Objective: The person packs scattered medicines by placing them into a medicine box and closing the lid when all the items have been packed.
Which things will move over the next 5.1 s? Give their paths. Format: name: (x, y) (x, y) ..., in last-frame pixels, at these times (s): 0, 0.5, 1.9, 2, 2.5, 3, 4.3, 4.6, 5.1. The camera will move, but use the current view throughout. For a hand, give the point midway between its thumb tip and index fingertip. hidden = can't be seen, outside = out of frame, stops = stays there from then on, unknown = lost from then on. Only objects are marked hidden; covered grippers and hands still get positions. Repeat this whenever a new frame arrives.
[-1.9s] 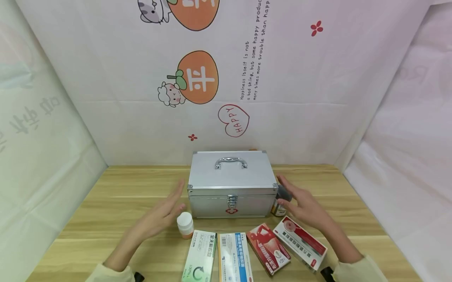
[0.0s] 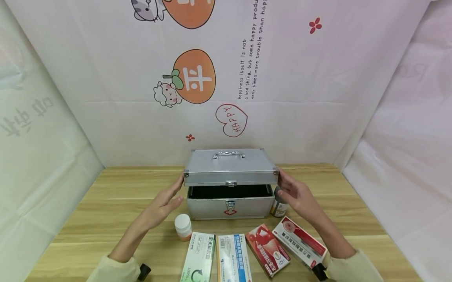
silver medicine box lid: (230, 165) (230, 160) (230, 150) (230, 149) (230, 146) (229, 144) (229, 140) stops
left hand: (187, 184) (188, 178) (188, 158) (188, 157) (187, 151) (189, 146) (192, 131) (192, 129) (194, 127)
right hand: (282, 179) (283, 171) (282, 153) (281, 152) (280, 147) (279, 142) (276, 131) (275, 128) (274, 127)

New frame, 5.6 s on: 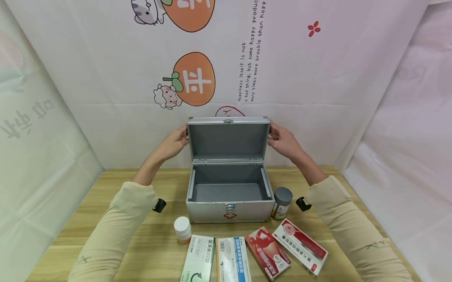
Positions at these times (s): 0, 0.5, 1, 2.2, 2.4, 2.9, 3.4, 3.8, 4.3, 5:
left hand: (194, 128) (193, 130) (193, 130) (188, 154) (187, 160) (189, 179) (192, 191) (193, 196) (194, 200) (193, 202)
right hand: (272, 128) (272, 129) (274, 130) (280, 146) (282, 152) (289, 169) (289, 182) (288, 192) (284, 202) (283, 204)

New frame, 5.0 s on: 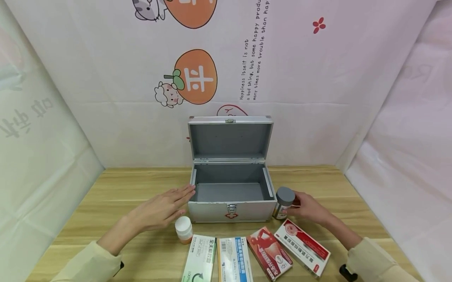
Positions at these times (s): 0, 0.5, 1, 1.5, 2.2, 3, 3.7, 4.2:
medicine bottle with gray cap: (284, 203) (283, 203) (286, 200) (289, 199) (290, 199) (294, 196) (295, 192) (291, 189)
left hand: (195, 202) (194, 204) (194, 204) (195, 200) (196, 194) stops
right hand: (286, 204) (286, 205) (290, 202) (293, 200) (295, 200) (298, 199) (298, 195) (296, 191)

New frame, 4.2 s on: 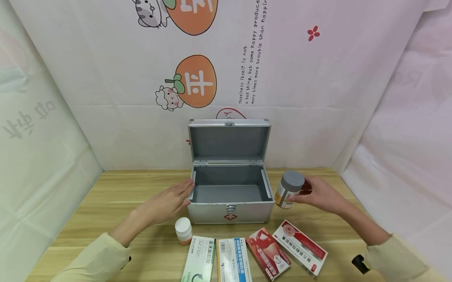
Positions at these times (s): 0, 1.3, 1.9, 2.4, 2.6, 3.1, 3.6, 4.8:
medicine bottle with gray cap: (289, 190) (277, 182) (264, 181) (254, 180) (251, 180) (242, 180) (234, 178) (213, 181)
right hand: (294, 192) (281, 185) (267, 184) (257, 183) (254, 183) (245, 180) (237, 178) (216, 182)

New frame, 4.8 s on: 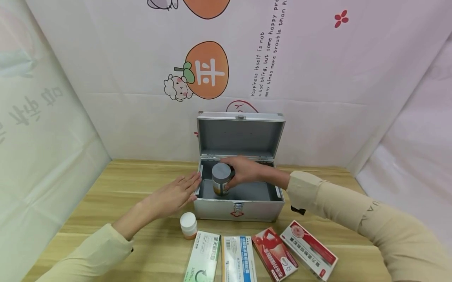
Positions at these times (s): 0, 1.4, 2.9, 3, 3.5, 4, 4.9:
medicine bottle with gray cap: (222, 179) (210, 189) stops
right hand: (225, 180) (215, 193) (219, 190) (221, 186) (229, 184) (242, 200) (261, 219)

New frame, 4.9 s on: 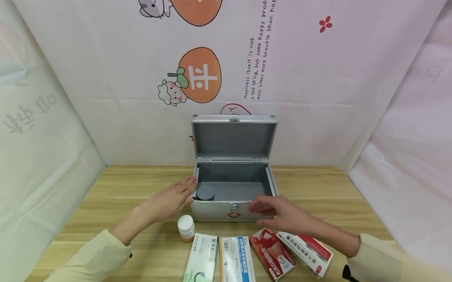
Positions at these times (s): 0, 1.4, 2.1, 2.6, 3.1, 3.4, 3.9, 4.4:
right hand: (256, 217) (297, 235) (302, 241) (302, 241) (307, 235) (308, 235) (311, 235) (313, 233)

